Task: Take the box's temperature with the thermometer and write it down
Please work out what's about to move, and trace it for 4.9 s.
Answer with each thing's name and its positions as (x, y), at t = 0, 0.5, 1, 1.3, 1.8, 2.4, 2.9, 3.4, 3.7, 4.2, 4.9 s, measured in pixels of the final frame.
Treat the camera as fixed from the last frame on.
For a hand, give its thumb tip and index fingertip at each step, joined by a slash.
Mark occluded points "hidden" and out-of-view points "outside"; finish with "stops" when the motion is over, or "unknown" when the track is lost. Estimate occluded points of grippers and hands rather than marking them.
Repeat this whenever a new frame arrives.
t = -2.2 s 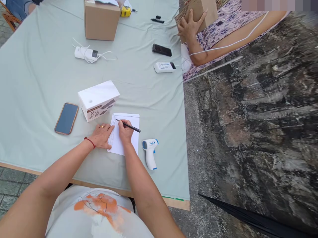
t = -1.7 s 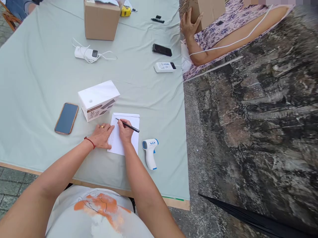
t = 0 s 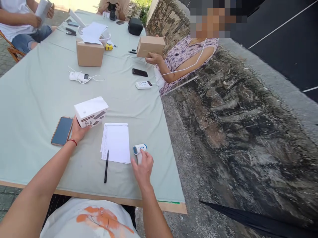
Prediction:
white and blue infrared thermometer: (140, 155) (138, 154) (138, 155) (138, 157) (138, 154) (137, 153) (115, 141) (101, 138) (99, 138) (99, 138) (137, 146)
white Super Meal box: (91, 112) (93, 122) (95, 122) (96, 125) (96, 120) (95, 119) (95, 120) (96, 122) (97, 122) (96, 121) (94, 117)
left hand: (91, 126)/(81, 116) (87, 127)/(86, 122) (89, 134)/(81, 120) (89, 135)/(82, 121) (90, 133)/(83, 119) (89, 131)/(83, 117) (89, 132)/(83, 119) (91, 135)/(84, 121) (91, 135)/(84, 121) (91, 134)/(84, 121) (88, 129)/(82, 117)
right hand: (132, 157)/(139, 150) (134, 157)/(140, 153) (134, 158)/(140, 155) (134, 159)/(140, 156) (134, 159)/(141, 155) (133, 157)/(139, 153) (113, 144)/(112, 143) (102, 140)/(101, 141) (101, 139)/(101, 141) (101, 140)/(102, 144) (127, 148)/(124, 148)

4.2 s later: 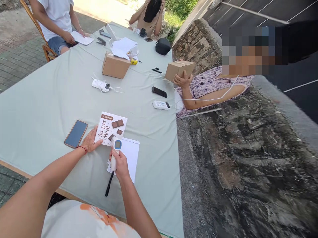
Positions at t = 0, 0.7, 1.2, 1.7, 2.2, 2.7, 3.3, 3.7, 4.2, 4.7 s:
black pen: (110, 182) (110, 182) (110, 182) (115, 178) (120, 181) (138, 171) (130, 140) (131, 143) (125, 154) (132, 166)
white and blue infrared thermometer: (116, 150) (154, 171) (149, 180) (150, 183) stops
white Super Meal box: (111, 130) (113, 126) (113, 129) (113, 130) (109, 123) (114, 125) stops
white paper notepad: (125, 158) (125, 158) (125, 158) (125, 158) (125, 158) (125, 158) (125, 158) (124, 162) (117, 175) (118, 174)
left hand: (102, 140)/(98, 125) (101, 135)/(97, 121) (101, 136)/(97, 122) (103, 139)/(100, 122) (95, 136)/(89, 122) (112, 165)/(113, 152) (112, 167)/(114, 153) (115, 163)/(114, 148) (111, 158)/(114, 147) (110, 159)/(113, 151)
right hand: (113, 150)/(112, 153) (139, 167)/(135, 164) (142, 179)/(151, 176) (114, 175)/(114, 167) (121, 179)/(117, 172) (131, 165)/(129, 160) (126, 140)/(126, 136) (127, 143)/(127, 140) (121, 150)/(122, 147) (124, 158)/(124, 157)

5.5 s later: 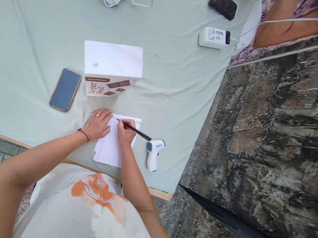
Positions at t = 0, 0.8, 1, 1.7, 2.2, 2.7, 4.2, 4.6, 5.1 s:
black pen: (135, 130) (128, 131) stops

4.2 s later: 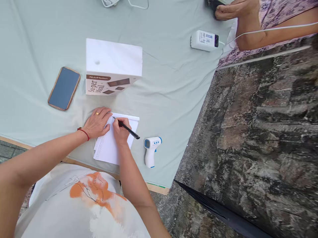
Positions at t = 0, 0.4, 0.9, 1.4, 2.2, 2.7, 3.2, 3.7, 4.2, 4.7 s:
black pen: (127, 128) (129, 129) (128, 128) (129, 129) (132, 129) (122, 135) (119, 139) stops
white and blue infrared thermometer: (151, 150) (151, 150) (151, 150) (151, 150) (151, 150) (151, 150) (149, 145) (121, 124) (116, 119) (118, 124)
white Super Meal box: (113, 66) (113, 66) (113, 66) (113, 66) (113, 66) (113, 66) (111, 68) (117, 84) stops
left hand: (108, 124)/(111, 116) (108, 124)/(111, 116) (108, 123)/(111, 115) (108, 123)/(111, 115) (108, 124)/(111, 115) (104, 122)/(107, 116) (101, 89)/(90, 69) (98, 95)/(96, 85) (98, 96)/(96, 86) (105, 102)/(94, 82)
right hand: (117, 120)/(116, 121) (118, 121)/(117, 122) (118, 120)/(117, 122) (119, 121)/(118, 122) (122, 120)/(122, 121) (130, 133)/(131, 125) (141, 149)/(153, 145) (118, 127)/(115, 127) (113, 122)/(110, 120) (114, 126)/(113, 125)

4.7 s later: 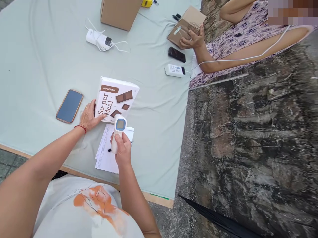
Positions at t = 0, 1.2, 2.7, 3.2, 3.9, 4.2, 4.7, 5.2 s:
black pen: (120, 146) (120, 146) (125, 139) stops
white and blue infrared thermometer: (118, 131) (146, 145) stops
white Super Meal box: (116, 100) (118, 96) stops
left hand: (106, 116)/(96, 100) (98, 116)/(94, 116) (108, 132)/(110, 126) stops
right hand: (115, 134)/(114, 134) (139, 146)/(142, 142) (114, 131)/(114, 133) stops

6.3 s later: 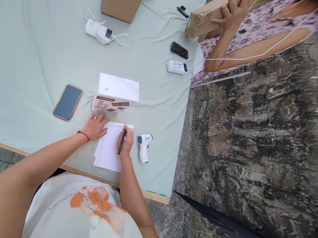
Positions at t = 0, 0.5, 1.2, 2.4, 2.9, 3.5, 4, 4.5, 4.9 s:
black pen: (122, 140) (115, 138) stops
white and blue infrared thermometer: (144, 146) (143, 141) (141, 139) (141, 137) (142, 139) (141, 129) (123, 105) stops
white Super Meal box: (116, 93) (116, 93) (116, 93) (116, 93) (116, 93) (112, 95) stops
left hand: (106, 129)/(107, 122) (96, 120)/(96, 120) unknown
right hand: (123, 133)/(123, 126) (136, 144)/(142, 138) (139, 145)/(143, 139) (139, 142)/(143, 137) (138, 144)/(144, 139) (136, 131)/(130, 130) (119, 106)/(113, 109) (117, 106)/(113, 110) (116, 107)/(112, 109)

